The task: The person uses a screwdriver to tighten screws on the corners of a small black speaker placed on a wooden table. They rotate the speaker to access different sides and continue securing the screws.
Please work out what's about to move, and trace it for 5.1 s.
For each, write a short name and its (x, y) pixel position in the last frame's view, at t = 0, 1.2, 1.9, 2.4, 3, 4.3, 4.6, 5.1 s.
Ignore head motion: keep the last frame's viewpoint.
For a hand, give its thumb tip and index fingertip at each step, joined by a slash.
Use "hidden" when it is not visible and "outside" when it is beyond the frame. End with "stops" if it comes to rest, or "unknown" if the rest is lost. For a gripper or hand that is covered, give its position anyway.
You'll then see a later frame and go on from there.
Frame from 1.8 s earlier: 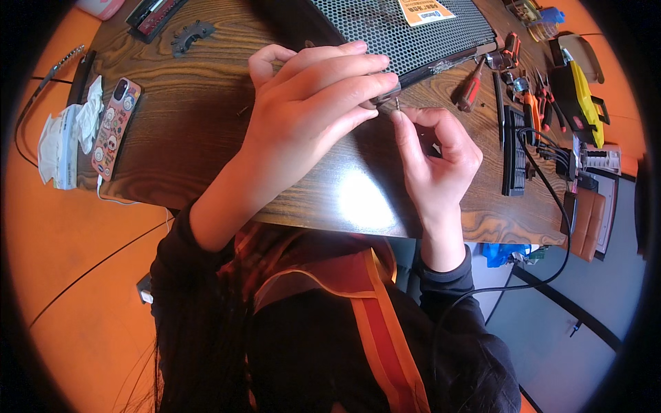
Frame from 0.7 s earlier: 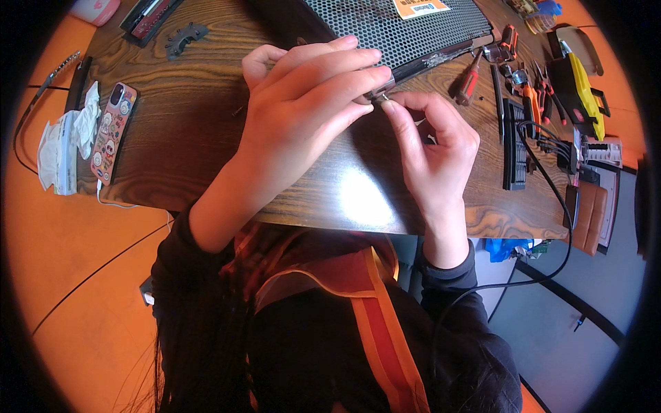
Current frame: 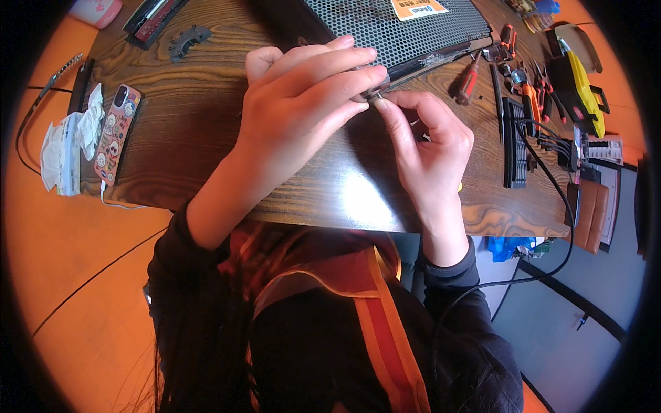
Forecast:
black speaker with mesh grille: (376, 24) (376, 16) (376, 17) (372, 2) (364, 7) stops
yellow-handled screwdriver: hidden (455, 166) (483, 170) (460, 162) (432, 160) (432, 149) (434, 154) (441, 164)
small metal screw: (378, 95) (379, 97) (379, 97) (379, 97) (379, 97) (403, 98) stops
chrome corner protector: (378, 85) (369, 84) (363, 83) (383, 85) (390, 85) (400, 84) stops
left hand: (353, 101)/(373, 73) (349, 104)/(365, 66) (343, 100)/(364, 68) (361, 97)/(384, 66) (366, 94)/(389, 65) (377, 96)/(400, 71) stops
right hand: (381, 105)/(390, 104) (479, 131)/(489, 121) (492, 168)/(514, 150) (452, 164)/(458, 149) (424, 164)/(435, 153) (427, 155)/(434, 159) (423, 154)/(436, 149) (436, 138)/(426, 154)

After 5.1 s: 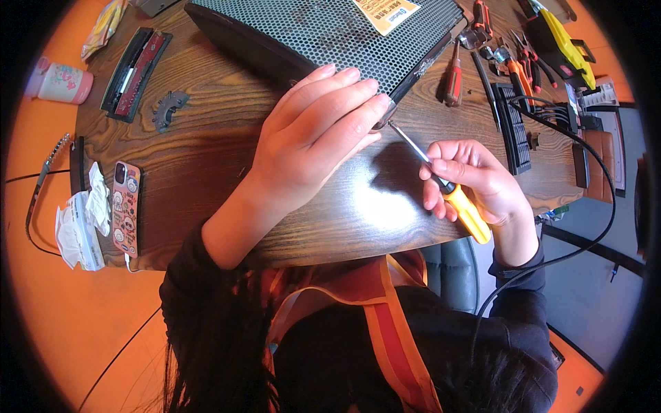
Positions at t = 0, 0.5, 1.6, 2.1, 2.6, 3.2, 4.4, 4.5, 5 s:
black speaker with mesh grille: (326, 33) (327, 33) (344, 44) (344, 44) (360, 51) (375, 56) (391, 53) (389, 53) (383, 53)
yellow-handled screwdriver: (442, 182) (438, 179) (402, 264) (448, 196) (465, 159) (432, 174) (433, 173) (433, 174) (435, 179)
chrome corner protector: (384, 114) (383, 113) (363, 131) (363, 131) (364, 110) (371, 112) (376, 113) stops
left hand: (366, 129)/(382, 101) (365, 130)/(381, 100) (401, 270)/(408, 242) (369, 172)/(345, 120) (354, 136)/(341, 110) (356, 130)/(363, 92) (363, 125)/(383, 95) unknown
right hand: (432, 157)/(425, 174) (418, 145)/(425, 177) (401, 270)/(378, 259) (442, 212)/(461, 190) (444, 202)/(477, 171) (436, 207)/(452, 182) (439, 206)/(452, 181) (438, 207)/(454, 180) (457, 209)/(443, 187)

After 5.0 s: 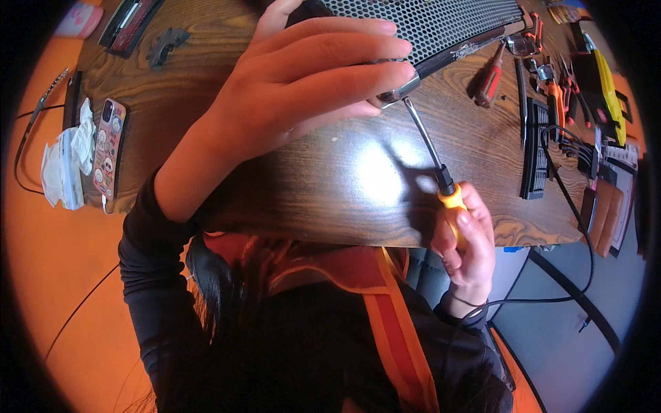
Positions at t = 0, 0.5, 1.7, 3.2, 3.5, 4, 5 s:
black speaker with mesh grille: (423, 23) (409, 16) (402, 14) (406, 16) (400, 7) (387, 5) (358, 4)
yellow-handled screwdriver: (444, 180) (449, 182) (446, 173) (443, 180) (437, 174) (487, 203) (396, 197)
small metal screw: (406, 100) (405, 102) (405, 100) (398, 97) (395, 92) hidden hidden
chrome corner protector: (401, 89) (398, 89) (397, 90) (394, 90) (384, 80) (418, 81) (433, 93)
left hand: (388, 84)/(406, 70) (395, 85)/(408, 71) (361, 96)/(398, 71) (354, 104)/(391, 75) (355, 88)/(391, 63) (386, 96)/(430, 45) (254, 147)/(238, 134)
right hand: (460, 220)/(450, 191) (456, 208)/(464, 194) (446, 200)/(462, 173) (447, 205)/(447, 180) (461, 184)/(429, 184) (504, 221)/(468, 202) (411, 216)/(393, 194)

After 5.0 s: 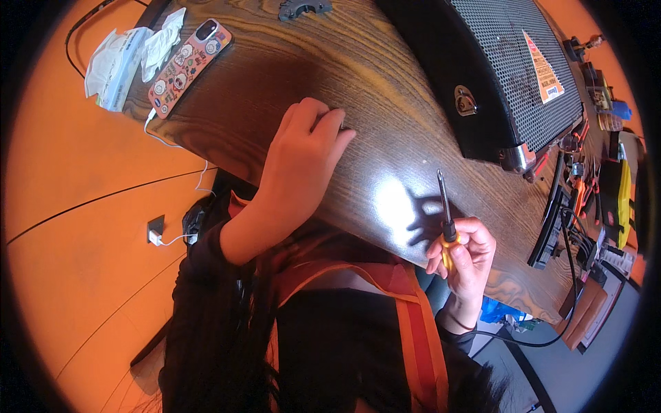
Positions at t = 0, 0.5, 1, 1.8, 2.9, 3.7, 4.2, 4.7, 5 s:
black speaker with mesh grille: (496, 72) (496, 72) (496, 72) (496, 72) (511, 47) (518, 79) stops
yellow-handled screwdriver: (448, 227) (445, 229) (423, 223) (426, 228) (479, 233) (503, 224) stops
small metal screw: (342, 126) (368, 131) (403, 139) (410, 158) (504, 179) (530, 170) (529, 166) (534, 167) (536, 168)
left hand: (347, 136)/(339, 118) (368, 137)/(373, 132) (384, 123)/(411, 124) (410, 146)/(420, 144) (445, 132)/(500, 92) (509, 143)/(541, 115) stops
right hand: (457, 246)/(445, 224) (449, 247)/(441, 223) (416, 245)/(425, 219) (427, 249)/(426, 225) (470, 253)/(477, 233) (496, 242)/(500, 226) (496, 238)/(498, 222) (502, 241)/(499, 224) (505, 242)/(499, 226)

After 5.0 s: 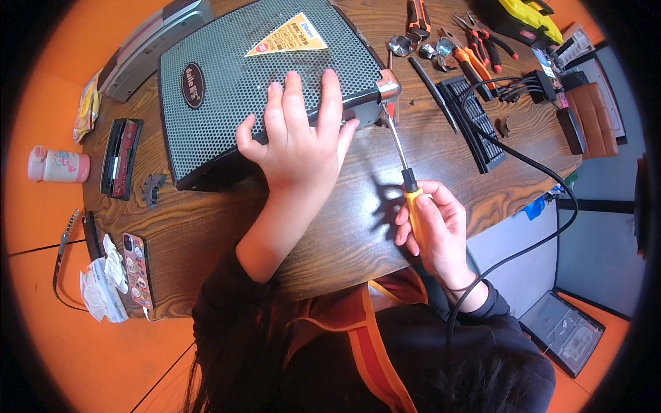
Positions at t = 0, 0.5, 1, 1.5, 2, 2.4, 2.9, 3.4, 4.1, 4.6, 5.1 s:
black speaker with mesh grille: (271, 91) (272, 90) (272, 90) (272, 90) (272, 90) (272, 90) (272, 90) (272, 90) (276, 82) (277, 79) (275, 85)
yellow-handled screwdriver: (408, 179) (406, 179) (405, 180) (403, 181) (407, 180) (405, 181) (415, 210) (436, 162) (440, 164) (438, 165) (425, 169)
small metal screw: (386, 109) (382, 110) (380, 109) (378, 109) (381, 108) (378, 109) (371, 126) (391, 155) (414, 193) (414, 196) (400, 205)
left hand: (347, 122)/(331, 75) (355, 131)/(345, 88) (378, 114)/(393, 116) (376, 114)/(391, 121) (380, 112)/(395, 119) (376, 113)/(392, 119) (376, 134)/(388, 137) (398, 204)/(405, 189) (358, 94)/(387, 69) (364, 91)/(386, 67) (368, 87)/(388, 63)
right hand: (422, 195)/(406, 188) (418, 195)/(404, 186) (417, 198)/(405, 184) (416, 199)/(404, 184) (420, 198)/(407, 183) (417, 198)/(405, 183) (421, 225)/(417, 202) (414, 188)/(411, 184) (420, 184)/(418, 189) (419, 185)/(419, 191) unknown

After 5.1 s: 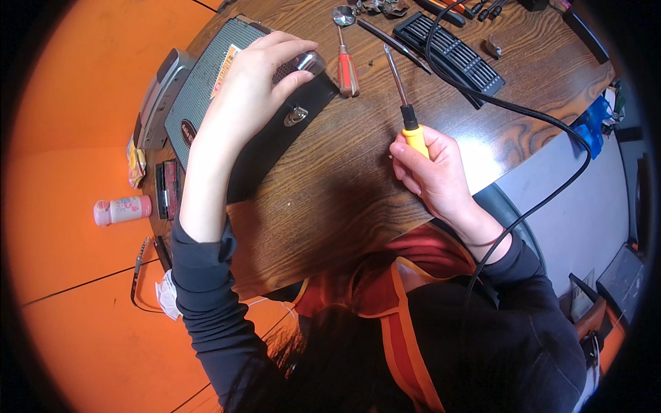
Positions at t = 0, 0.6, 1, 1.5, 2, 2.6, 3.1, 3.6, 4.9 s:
black speaker with mesh grille: (246, 103) (251, 117) (251, 117) (251, 117) (251, 117) (251, 117) (251, 117) (251, 117) (243, 105)
yellow-handled screwdriver: (390, 126) (365, 140) (352, 152) (374, 181) (374, 178) (368, 177) (376, 163) (406, 126) (410, 111)
small metal screw: (377, 169) (358, 184) (345, 174) (295, 159) (292, 159) (303, 147) (335, 106) (353, 68) (358, 70)
left hand: (306, 74)/(314, 44) (356, 193)/(354, 171) (337, 184)/(338, 171) (283, 160)/(297, 152) (282, 160)/(298, 149) (285, 157)/(302, 148) (299, 167)/(322, 149) (301, 168)/(326, 151) (330, 128)/(295, 87)

